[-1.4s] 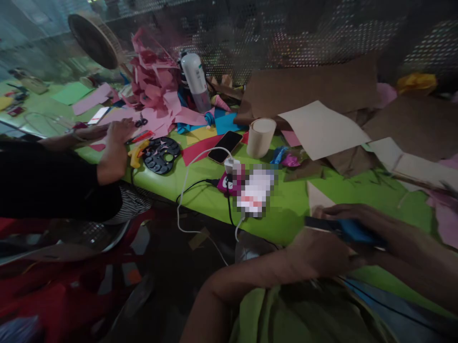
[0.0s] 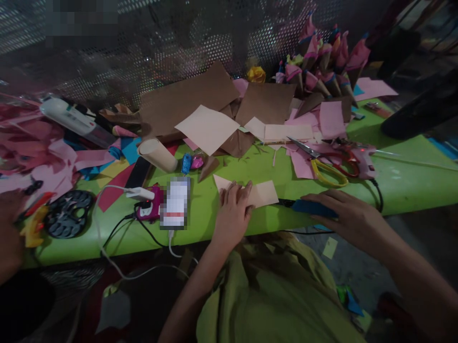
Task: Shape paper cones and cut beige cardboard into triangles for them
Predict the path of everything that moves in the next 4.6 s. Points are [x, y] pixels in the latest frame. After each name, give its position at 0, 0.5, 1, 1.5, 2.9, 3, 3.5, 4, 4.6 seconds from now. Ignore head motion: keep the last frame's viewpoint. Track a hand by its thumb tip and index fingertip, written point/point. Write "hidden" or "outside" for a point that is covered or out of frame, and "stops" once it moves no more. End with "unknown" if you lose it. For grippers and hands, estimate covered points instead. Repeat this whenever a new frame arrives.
blue utility knife: [308, 207] [296, 212] [293, 215] [283, 216] [257, 224] [257, 225] [270, 198] [239, 162] [273, 147]
beige cardboard sheet: [248, 193] [246, 195] [246, 195] [245, 197] [241, 200] [240, 201] [239, 204] [234, 209] [232, 168]
left hand: [249, 204]/[251, 183] [250, 205]/[258, 188] [250, 205]/[258, 189] [239, 205]/[251, 193] [236, 206]/[247, 194] [236, 206]/[247, 194] [236, 208]/[244, 190] [234, 199]/[232, 195] [231, 160]/[229, 167]
right hand: [312, 210]/[301, 201] [303, 217]/[292, 205] [300, 220]/[288, 208] [291, 221]/[280, 208] [270, 227]/[262, 215] [269, 227]/[261, 215] [276, 201]/[266, 190] [248, 160]/[241, 155] [276, 106]/[276, 116]

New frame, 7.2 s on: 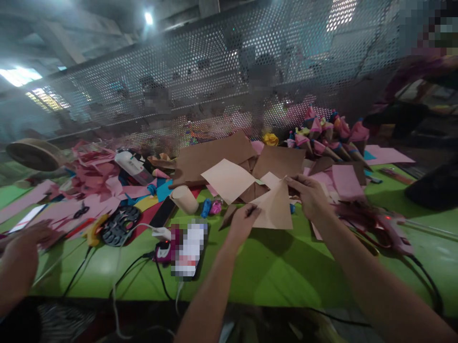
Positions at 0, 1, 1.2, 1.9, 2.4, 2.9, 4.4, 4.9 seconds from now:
beige cardboard sheet: [274, 209] [271, 197] [265, 195] [261, 201] [262, 201] [278, 247] [279, 253] [279, 255]
left hand: [263, 208]/[260, 213] [258, 207]/[260, 195] [250, 200]/[251, 196] [249, 198]/[247, 198] [252, 201]/[248, 199] [258, 247]/[251, 215] [255, 261]/[252, 250] [255, 261]/[251, 245]
right hand: [281, 179]/[285, 184] [275, 184]/[275, 190] [268, 196]/[270, 191] [269, 204]/[267, 197] [270, 203]/[269, 195] [289, 249]/[285, 236] [292, 246]/[303, 257] [293, 249]/[304, 257]

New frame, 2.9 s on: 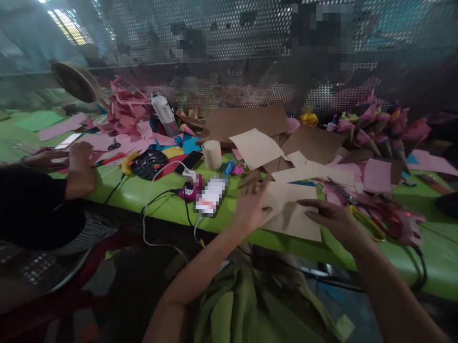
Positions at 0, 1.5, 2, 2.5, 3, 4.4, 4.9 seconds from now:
left hand: [269, 206]/[271, 179] [263, 217]/[263, 208] [263, 217]/[262, 204] [263, 218]/[264, 211] [262, 215]/[264, 209] [280, 244]/[286, 224] [275, 245]/[276, 229]
right hand: [301, 211]/[297, 203] [303, 211]/[308, 224] [302, 214]/[308, 224] [302, 216]/[306, 221] [304, 214]/[307, 211] [303, 213]/[304, 219] [279, 245]/[275, 221]

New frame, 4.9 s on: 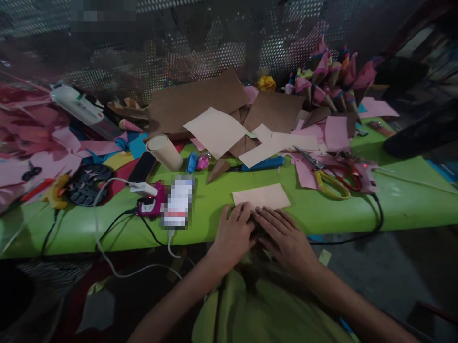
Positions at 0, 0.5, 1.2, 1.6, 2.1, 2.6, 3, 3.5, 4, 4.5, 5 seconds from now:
beige cardboard sheet: [260, 199] [261, 200] [260, 201] [261, 204] [266, 208] [268, 206] [265, 198] [262, 200] stops
left hand: [257, 233]/[256, 216] [251, 236]/[254, 212] [240, 216]/[238, 199] [244, 213]/[249, 191] [259, 243]/[263, 208] [252, 243]/[257, 217] [243, 208]/[241, 211] [241, 209]/[240, 203] [240, 207]/[241, 207] [249, 209]/[259, 202] [269, 233]/[271, 206]
right hand: [261, 234]/[251, 213] [279, 230]/[276, 208] [281, 224]/[273, 206] [278, 209]/[267, 189] [278, 219]/[269, 216] [294, 213]/[282, 213] [280, 196]/[289, 203] [281, 198]/[275, 195] [281, 197]/[274, 193] [280, 197]/[275, 191] [283, 196]/[277, 189]

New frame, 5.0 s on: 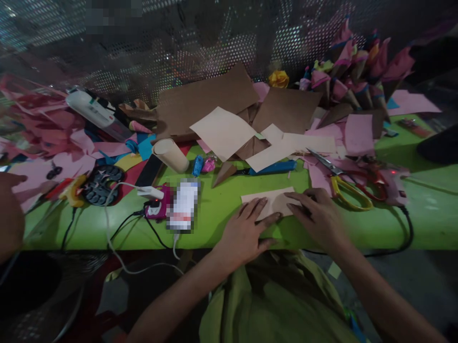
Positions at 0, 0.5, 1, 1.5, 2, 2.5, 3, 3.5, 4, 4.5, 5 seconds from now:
beige cardboard sheet: [269, 204] [270, 204] [271, 206] [272, 203] [270, 202] [267, 201] [272, 204] [268, 204] [261, 168] [265, 174] [261, 176]
left hand: [277, 242]/[280, 213] [272, 243]/[274, 213] [252, 244]/[255, 217] [302, 318]/[313, 294] [279, 249]/[275, 215] [266, 242]/[265, 213] [259, 216]/[258, 189] [251, 194]/[256, 173] [257, 169]/[248, 161] [261, 174]/[258, 172] [255, 172]/[254, 170]
right hand: [293, 204]/[287, 195] [290, 235]/[279, 213] [296, 234]/[287, 212] [295, 233]/[285, 210] [294, 232]/[281, 211] [297, 230]/[284, 212] [280, 207]/[274, 186] [272, 192]/[275, 186] [265, 167]/[268, 166] [268, 165]/[276, 173] [265, 169]/[270, 175]

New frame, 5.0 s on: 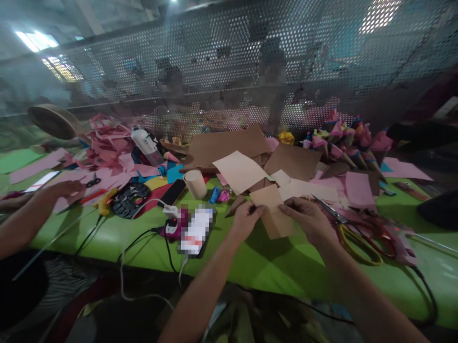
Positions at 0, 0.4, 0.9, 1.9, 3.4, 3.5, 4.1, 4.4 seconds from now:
beige cardboard sheet: [273, 212] [275, 221] [276, 224] [270, 211] [276, 217] stops
left hand: [268, 206]/[267, 206] [269, 209]/[269, 208] [264, 204]/[262, 212] [256, 201]/[259, 205] [257, 203]/[253, 206] [257, 202]/[254, 206] stops

